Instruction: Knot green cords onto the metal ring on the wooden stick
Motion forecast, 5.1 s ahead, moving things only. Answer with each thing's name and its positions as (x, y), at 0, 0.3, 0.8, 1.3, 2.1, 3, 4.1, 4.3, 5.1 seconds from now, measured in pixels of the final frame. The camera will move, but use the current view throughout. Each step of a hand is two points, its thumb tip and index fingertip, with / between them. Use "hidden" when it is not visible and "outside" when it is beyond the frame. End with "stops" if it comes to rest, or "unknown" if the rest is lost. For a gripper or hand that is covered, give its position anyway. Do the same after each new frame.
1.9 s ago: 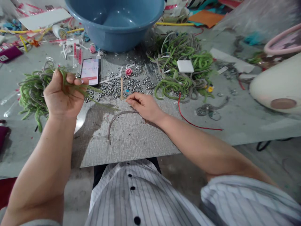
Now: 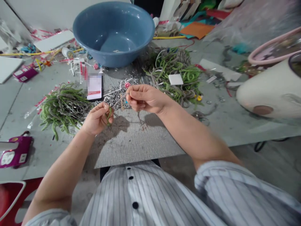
green cord: (110, 114) (113, 113) (106, 113) (113, 96) (106, 95) (120, 94) (124, 110) (122, 113) (119, 104)
grey cord: (120, 100) (131, 94) (136, 87) (119, 84) (135, 86) (136, 83) (137, 85) (134, 93) (122, 100)
metal key ring: hidden hidden hidden (113, 71) (107, 71) (109, 73) hidden hidden hidden
left hand: (110, 108)/(107, 110) (114, 107)/(110, 109) (114, 94)/(111, 96) (117, 80)/(116, 83) (112, 81)/(106, 86) (116, 81)/(111, 87) (135, 97)/(130, 100) (135, 98)/(131, 101) (118, 87)/(121, 90)
right hand: (129, 92)/(129, 100) (133, 74)/(136, 94) (135, 69)/(134, 87) (122, 71)/(124, 86) (126, 71)/(133, 83) (130, 61)/(130, 74) (141, 49)/(137, 67) (140, 47)/(138, 64) (121, 88)/(109, 83)

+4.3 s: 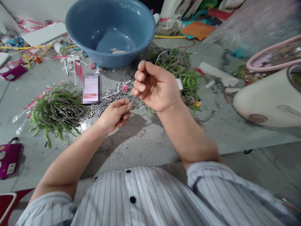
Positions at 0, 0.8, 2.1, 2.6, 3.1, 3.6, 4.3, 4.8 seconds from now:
green cord: (119, 122) (116, 113) (116, 82) (128, 81) (131, 85) (122, 92) (120, 97) (121, 91)
grey cord: (133, 102) (120, 108) (113, 101) (114, 113) (115, 113) (116, 113) (115, 109) (116, 107)
metal key ring: hidden hidden (105, 80) (113, 85) (114, 86) (115, 88) (117, 85) (115, 81)
left hand: (134, 106)/(130, 108) (116, 94)/(119, 98) (110, 84)/(105, 92) (116, 94)/(112, 99) (120, 95)/(112, 99) (120, 95)/(114, 101) (121, 92)/(117, 100) (119, 87)/(114, 98)
right hand: (142, 55)/(139, 73) (120, 96)/(106, 89) (117, 97)/(107, 86) (121, 94)/(111, 85) (122, 94)/(113, 94) (126, 101)/(121, 104) (113, 104)/(124, 109) (112, 107)/(113, 107)

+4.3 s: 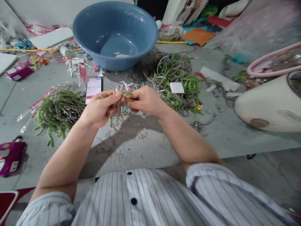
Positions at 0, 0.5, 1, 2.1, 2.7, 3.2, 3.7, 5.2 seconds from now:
green cord: (124, 98) (125, 93) (124, 94) (126, 90) (124, 93) (119, 91) (120, 90) (119, 99)
grey cord: (119, 110) (120, 108) (119, 106) (122, 104) (121, 104) (115, 102) (113, 107) (113, 97)
metal key ring: (122, 87) (119, 83) (118, 83) (116, 82) (117, 84) (109, 77) (112, 81) (108, 78)
left hand: (125, 93)/(121, 101) (124, 88)/(118, 99) (122, 89)/(117, 97) (120, 86)/(116, 98) (121, 87)/(117, 98) (110, 81)/(106, 94) (115, 88)/(112, 97) (109, 80)/(105, 91)
right hand: (118, 105)/(127, 110) (116, 107)/(117, 108) (117, 97)/(126, 106) (117, 98)/(122, 99) (124, 99)/(125, 98) (119, 115)/(119, 117) (113, 127)/(116, 131) (122, 106)/(128, 110)

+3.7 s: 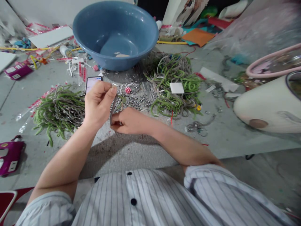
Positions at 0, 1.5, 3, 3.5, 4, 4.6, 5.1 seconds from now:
green cord: (119, 90) (119, 99) (131, 97) (133, 98) (132, 100) (127, 106) (126, 110)
grey cord: (113, 107) (113, 97) (124, 109) (126, 112) (125, 114) (120, 122) (125, 119)
metal key ring: (112, 80) (108, 79) (127, 83) (128, 85) (126, 89) (124, 100) (123, 106)
left hand: (115, 88)/(112, 97) (109, 80)/(105, 91) (130, 99)/(124, 98) (128, 104)/(124, 107) (128, 107)/(121, 113) (122, 117)/(114, 122) (122, 124)/(115, 128)
right hand: (113, 127)/(116, 130) (122, 106)/(128, 110) (125, 82)/(130, 91) (127, 79)/(132, 89) (124, 84)/(130, 91) (121, 96)/(124, 98) (120, 104)/(122, 107)

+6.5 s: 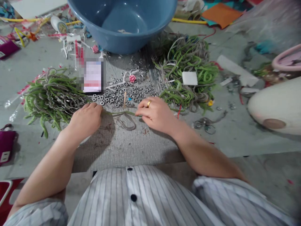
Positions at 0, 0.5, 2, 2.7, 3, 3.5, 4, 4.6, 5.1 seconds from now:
grey cord: (127, 124) (130, 126) (132, 129) (134, 127) stops
small metal bead: hidden hidden hidden hidden hidden hidden (137, 102) (125, 118) (125, 117)
left hand: (96, 115)/(99, 114) (108, 115)/(102, 120) (116, 131)/(119, 134) (114, 133)/(114, 139) (121, 129)/(117, 130) (121, 125)/(120, 124) stops
right hand: (141, 113)/(134, 117) (134, 147)/(131, 152) (139, 128)/(141, 134) (142, 128)/(144, 134) (141, 106)/(132, 104) (138, 106)/(133, 106) (139, 104)/(135, 104) (125, 119)/(122, 116) (124, 119)/(121, 113)

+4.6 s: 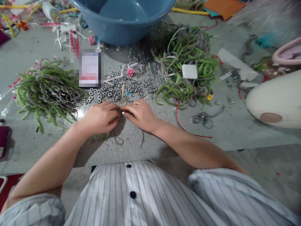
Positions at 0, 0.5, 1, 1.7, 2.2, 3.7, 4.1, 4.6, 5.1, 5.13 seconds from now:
green cord: (120, 109) (120, 108) (124, 108) (124, 107) (124, 108) (127, 107) (127, 107) (126, 112) (125, 109) (125, 110)
left hand: (117, 118)/(118, 118) (117, 118)/(118, 118) (99, 104)/(107, 101) (94, 120)/(91, 125) (85, 100)/(89, 99) (111, 110)/(122, 105) (98, 102)/(105, 96) (109, 111)/(110, 110) (106, 123)/(102, 122) (105, 123)/(102, 123)
right hand: (123, 114)/(120, 110) (122, 114)/(119, 108) (147, 98)/(144, 100) (146, 112)/(147, 115) (140, 113)/(142, 111) (142, 115)/(145, 116) (164, 121)/(166, 122) (144, 110)/(150, 112) (152, 96)/(157, 96) (151, 96)/(157, 96)

